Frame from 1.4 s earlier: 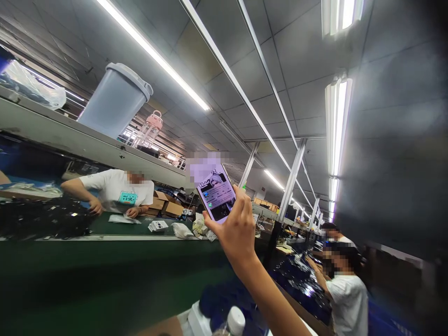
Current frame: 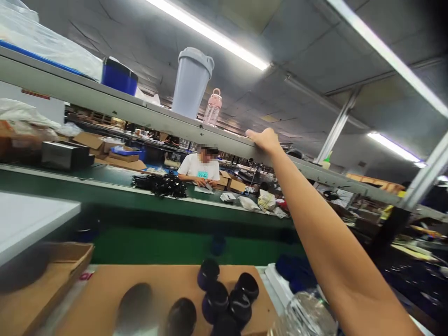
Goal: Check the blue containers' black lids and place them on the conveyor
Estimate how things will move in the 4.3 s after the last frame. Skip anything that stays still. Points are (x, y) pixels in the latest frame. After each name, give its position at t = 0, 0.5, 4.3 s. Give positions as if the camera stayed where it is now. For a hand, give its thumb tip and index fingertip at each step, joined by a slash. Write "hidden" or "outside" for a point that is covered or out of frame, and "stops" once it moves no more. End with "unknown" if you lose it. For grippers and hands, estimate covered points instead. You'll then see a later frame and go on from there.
blue container with black lid: (218, 245) (218, 245) outside
right hand: (252, 129)/(260, 129) (245, 135)/(245, 134) (199, 307)/outside

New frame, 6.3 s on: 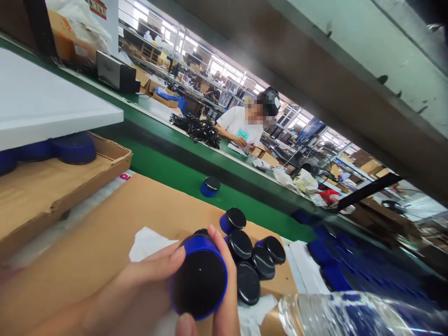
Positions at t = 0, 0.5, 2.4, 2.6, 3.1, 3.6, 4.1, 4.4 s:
blue container with black lid: (199, 277) (197, 274) (197, 276) (198, 285) (195, 282) (192, 266) (204, 291) (203, 292)
left hand: (188, 245)/(212, 243) (190, 242)/(203, 261) (200, 320)/(203, 246) (207, 297)/(208, 246) (201, 289)/(207, 246) (211, 279)/(215, 226) (200, 313)/(218, 249) (198, 308)/(216, 245)
right hand: (184, 294)/(217, 236) (210, 295)/(217, 233) unknown

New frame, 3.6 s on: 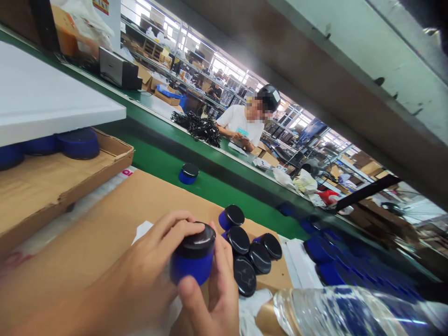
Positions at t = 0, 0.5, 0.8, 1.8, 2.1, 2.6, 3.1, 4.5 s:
blue container with black lid: (193, 254) (202, 276) (201, 275) (233, 191) (200, 176) stops
blue container with black lid: (203, 227) (203, 227) (203, 227) (198, 250) (195, 254) (215, 286) (209, 277) (210, 300)
left hand: (210, 268)/(214, 220) (199, 300)/(217, 242) (197, 296)/(215, 237) (188, 259)/(203, 232) (186, 262)/(203, 241) (202, 290)/(215, 254) (207, 296)/(212, 240) (218, 305)/(232, 258)
right hand: (191, 280)/(211, 227) (230, 241)/(187, 242) (229, 252)/(192, 242) (229, 190)/(235, 186) (235, 218)/(232, 209) (206, 315)/(223, 245) (279, 249)/(283, 233) (221, 278)/(208, 263)

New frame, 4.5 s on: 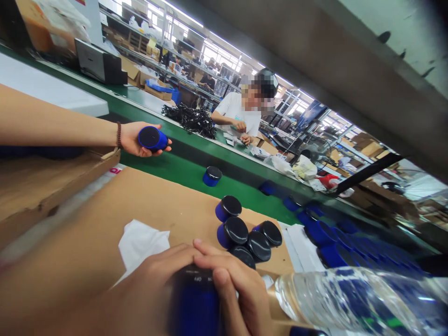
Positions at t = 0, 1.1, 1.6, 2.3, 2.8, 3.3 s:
blue container with black lid: (196, 299) (189, 278) (191, 280) (194, 278) (200, 268) (195, 277)
left hand: (211, 300)/(225, 250) (182, 288)/(202, 264) (177, 293)/(206, 256) (188, 288)/(212, 252) (197, 285)/(207, 256) (206, 308)/(213, 252)
right hand: (212, 272)/(195, 258) (205, 259)/(202, 260) (217, 255)/(209, 262) (274, 238)/(266, 287) unknown

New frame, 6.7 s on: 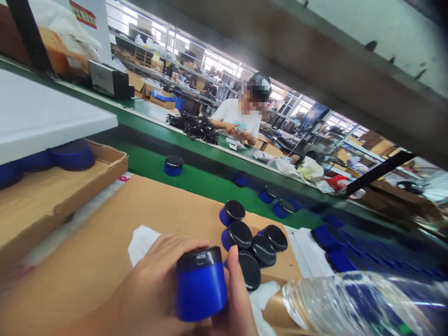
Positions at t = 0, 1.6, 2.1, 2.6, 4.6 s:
blue container with black lid: (200, 283) (188, 156) stops
blue container with black lid: (267, 194) (267, 194) (253, 183) (240, 173) (199, 264)
blue container with black lid: (241, 178) (228, 166) (212, 163) stops
right hand: (227, 245)/(180, 260) (229, 174)/(234, 170) (238, 175)/(244, 169) (237, 170)/(243, 167) unknown

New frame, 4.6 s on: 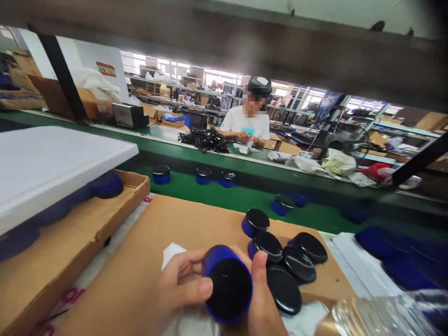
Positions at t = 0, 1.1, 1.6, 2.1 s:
blue container with black lid: (227, 284) (219, 267) (223, 275) (224, 280)
left hand: (215, 282)/(233, 258) (210, 272)/(216, 248) (220, 281)/(224, 246) unknown

